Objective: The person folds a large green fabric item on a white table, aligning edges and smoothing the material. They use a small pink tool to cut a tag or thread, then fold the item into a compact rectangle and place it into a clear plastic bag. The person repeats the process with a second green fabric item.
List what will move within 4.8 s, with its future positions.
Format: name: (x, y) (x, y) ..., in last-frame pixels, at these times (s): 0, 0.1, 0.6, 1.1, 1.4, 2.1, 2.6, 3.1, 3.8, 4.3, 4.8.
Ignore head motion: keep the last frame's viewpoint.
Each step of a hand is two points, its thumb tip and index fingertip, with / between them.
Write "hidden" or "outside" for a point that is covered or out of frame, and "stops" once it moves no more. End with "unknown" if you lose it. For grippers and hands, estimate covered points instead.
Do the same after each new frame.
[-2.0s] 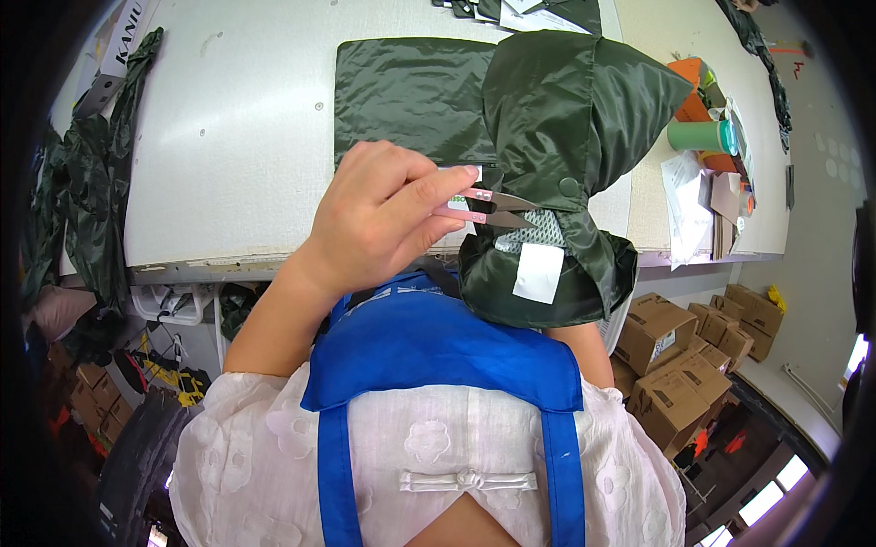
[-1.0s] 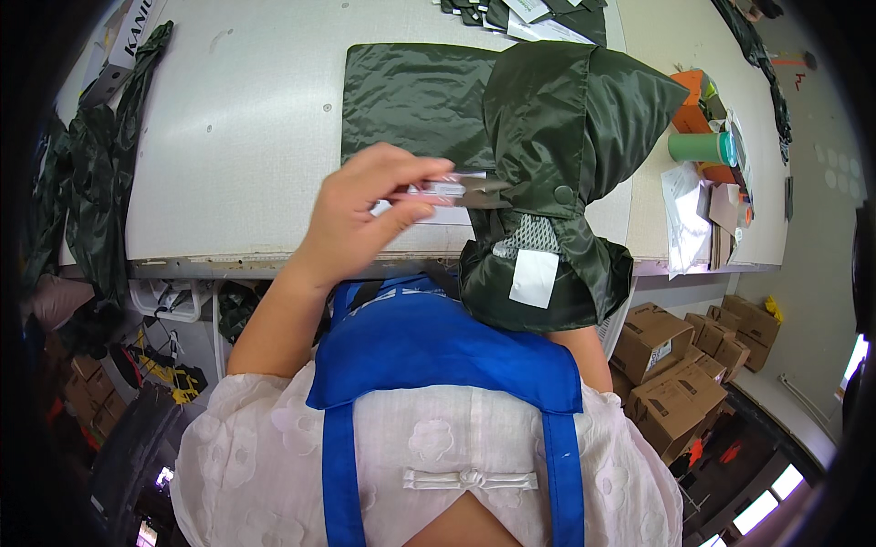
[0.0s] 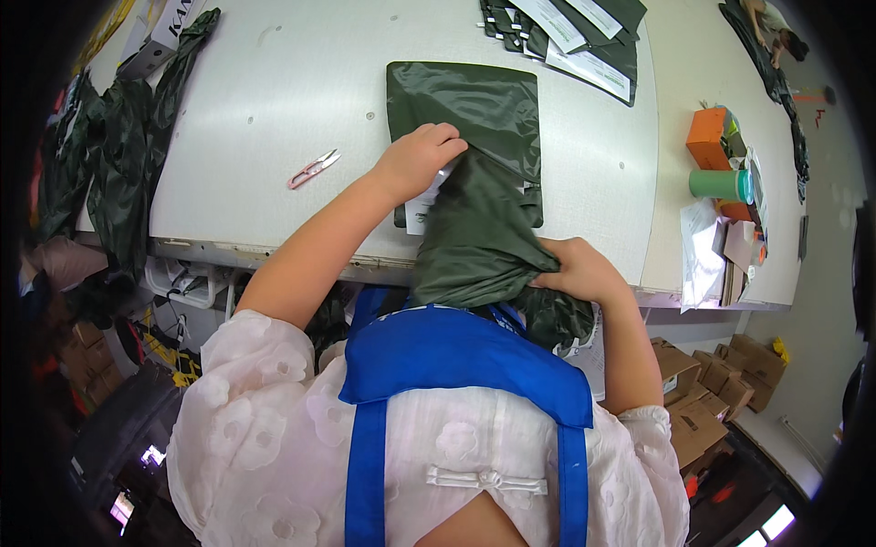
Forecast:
dark green raincoat: (490, 246) (478, 245) (549, 206) (534, 213) (525, 260) (539, 228) (513, 242) (509, 246) (490, 240) (513, 240) (480, 246)
green pouch with clear printed front: (465, 123) (468, 115) (490, 110) (454, 111) (546, 140) (562, 146) (518, 152) (523, 157) (509, 149) (528, 152) (506, 150)
left hand: (441, 161)/(460, 151) (446, 161)/(472, 152) (492, 213)/(506, 199) (528, 162)/(530, 152) (529, 220)/(551, 206) (484, 258)/(498, 215) (517, 237)/(509, 184) (488, 245)/(479, 181) (485, 217)/(464, 173) (484, 225)/(458, 167) (475, 229)/(461, 176)
right hand: (537, 279)/(531, 239) (531, 267)/(528, 231) (557, 232)/(573, 202) (530, 237)/(547, 190) (549, 228)/(553, 216) (567, 196)/(574, 172) (531, 194)/(535, 179) (528, 192)/(533, 167) unknown

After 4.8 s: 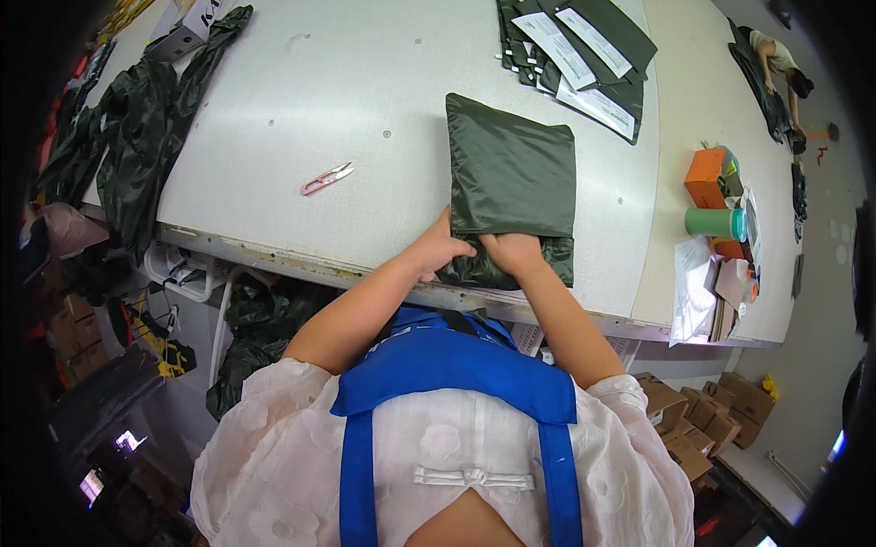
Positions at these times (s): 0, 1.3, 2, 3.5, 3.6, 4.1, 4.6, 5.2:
dark green raincoat: (479, 268) hidden (483, 250) (545, 279) (546, 286) (546, 267) hidden hidden
green pouch with clear printed front: (512, 178) (519, 183) (526, 288) (557, 300) (558, 305) (559, 297) (592, 213) (494, 149)
left hand: (476, 251)/(467, 199) (434, 203)/(449, 193) (458, 228)/(471, 218) (512, 275)/(529, 277) (510, 268)/(532, 277) (525, 258)/(510, 265) (564, 291)/(533, 208) (502, 228)/(519, 209)
right hand: (482, 218)/(492, 189) (557, 235)/(555, 226) (528, 227)/(497, 201) (589, 234)/(596, 201) (597, 251)/(599, 205) (583, 247)/(581, 210) (637, 288)/(668, 261) (494, 224)/(484, 195)

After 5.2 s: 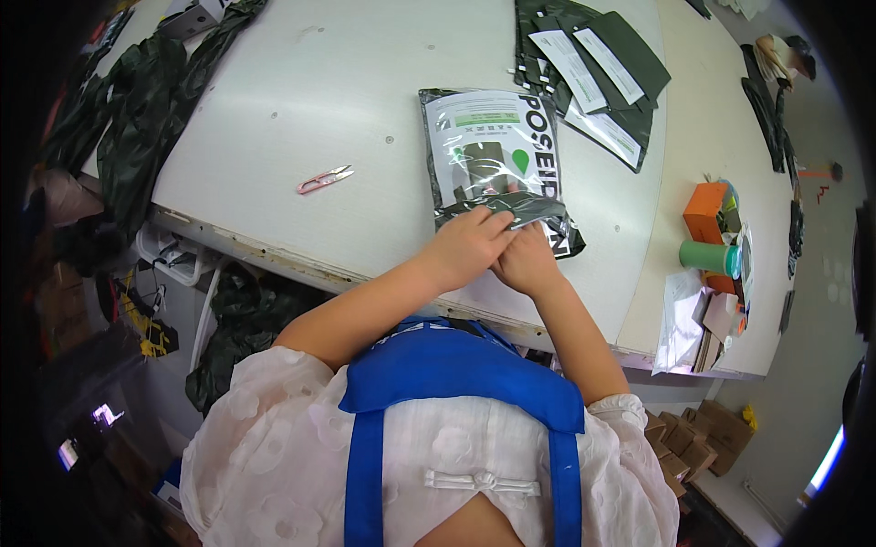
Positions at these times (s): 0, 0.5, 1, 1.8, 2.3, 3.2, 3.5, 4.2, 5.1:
dark green raincoat: hidden hidden hidden (570, 247) (500, 257) (511, 265) (516, 262) (496, 268) (495, 282)
green pouch with clear printed front: (495, 167) (496, 156) (510, 159) (579, 230) (524, 288) (532, 292) (536, 290) (523, 288) (525, 277)
left hand: (496, 247)/(515, 230) (494, 245)/(509, 229) (461, 240)/(483, 213) (486, 267)/(500, 182) (493, 251)/(484, 238) (513, 261)/(521, 255) (495, 248)/(497, 241) (492, 213)/(490, 205) (494, 224)/(490, 220)
right hand: (488, 242)/(481, 212) (472, 209)/(484, 164) (492, 246)/(494, 211) (639, 283)/(689, 179) (522, 215)/(534, 189) (542, 234)/(537, 215) (553, 227)/(548, 216) (535, 240)/(534, 205) (523, 201)/(547, 184)

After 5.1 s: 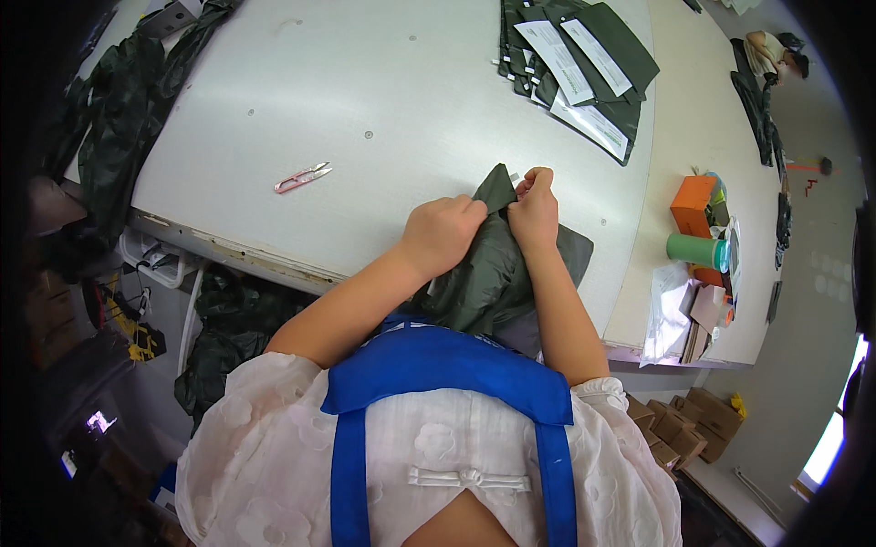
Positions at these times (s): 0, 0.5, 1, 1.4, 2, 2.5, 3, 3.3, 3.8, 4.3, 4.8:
dark green raincoat: (479, 280) (485, 229) (486, 219) (479, 229) (496, 222) (491, 229) (479, 231) (472, 241) (456, 240) (450, 234) hidden
green pouch with clear printed front: (509, 273) (537, 241) (535, 228) (529, 225) (526, 221) (527, 227) (523, 226) (520, 226) (507, 229) (498, 230) (486, 229)
left hand: (477, 220)/(472, 217) (471, 189)/(468, 182) (456, 248)/(453, 246) (455, 249)/(452, 247) (452, 234)/(454, 230) (446, 276)/(439, 260) (443, 290)/(448, 271) (423, 274)/(423, 269) (410, 283)/(405, 283) (406, 274)/(409, 270) (424, 273)/(423, 263)
right hand: (506, 196)/(531, 178) (468, 285)/(479, 251) (490, 263)/(488, 236) (480, 264)/(469, 243) (498, 242)/(495, 223) (485, 248)/(486, 226) (482, 250)/(480, 229) (472, 266)/(467, 235) (443, 264)/(447, 248) (441, 263)/(446, 238) (436, 282)/(439, 223)

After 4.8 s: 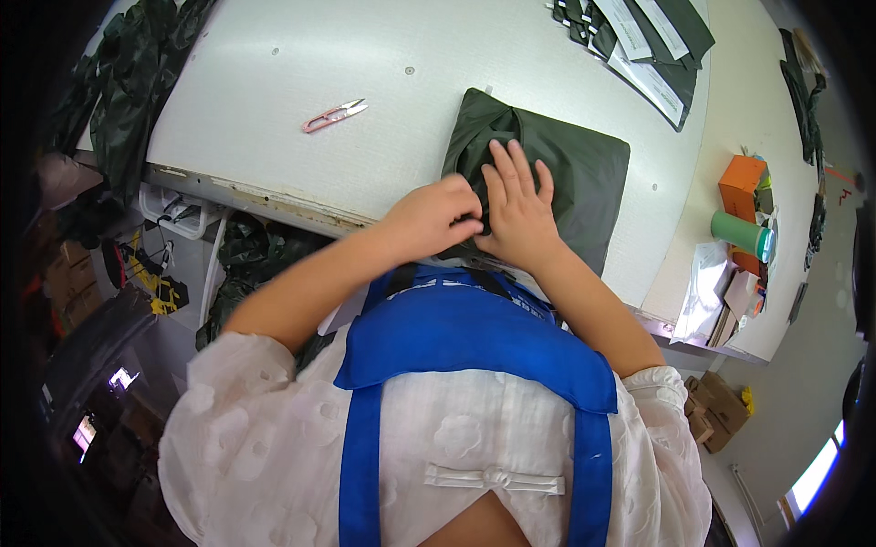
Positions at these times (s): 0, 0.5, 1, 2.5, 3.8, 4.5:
green pouch with clear printed front: (541, 181) (536, 173) (548, 187) (557, 199) stops
left hand: (470, 222)/(470, 212) (483, 166)/(476, 161) (503, 166)/(500, 158) (530, 191)/(510, 140) (534, 154)/(499, 130) (537, 152)/(503, 129)
right hand: (481, 233)/(488, 169) (488, 233)/(491, 153) (498, 213)/(500, 160) (523, 216)/(557, 168) (495, 241)/(509, 238) (501, 241)/(508, 240)

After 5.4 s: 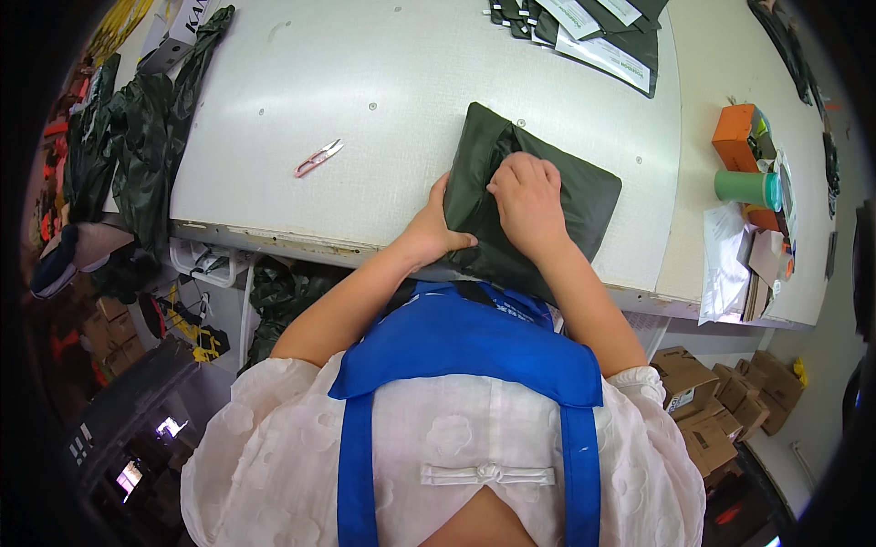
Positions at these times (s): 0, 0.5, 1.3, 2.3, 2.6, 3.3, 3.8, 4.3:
green pouch with clear printed front: (527, 202) (520, 212) (512, 219) (654, 363) (652, 324) hidden hidden hidden
dark green raincoat: (145, 139) (145, 139) (145, 139) (145, 139) (145, 139) (145, 139) (137, 184) (210, 143)
left hand: (476, 242)/(450, 174) (470, 232)/(454, 192) (466, 245)/(451, 197) (577, 375)/(588, 357) (574, 354)/(581, 333) (371, 308)/(363, 295) (168, 194)/(156, 189) (325, 211)/(339, 186)
right hand: (495, 188)/(500, 180) (488, 200)/(488, 190) (505, 178)/(521, 160) (650, 398)/(649, 390) (662, 362)/(656, 371) (461, 321)/(457, 307) (346, 192)/(329, 156) (340, 90)/(367, 63)

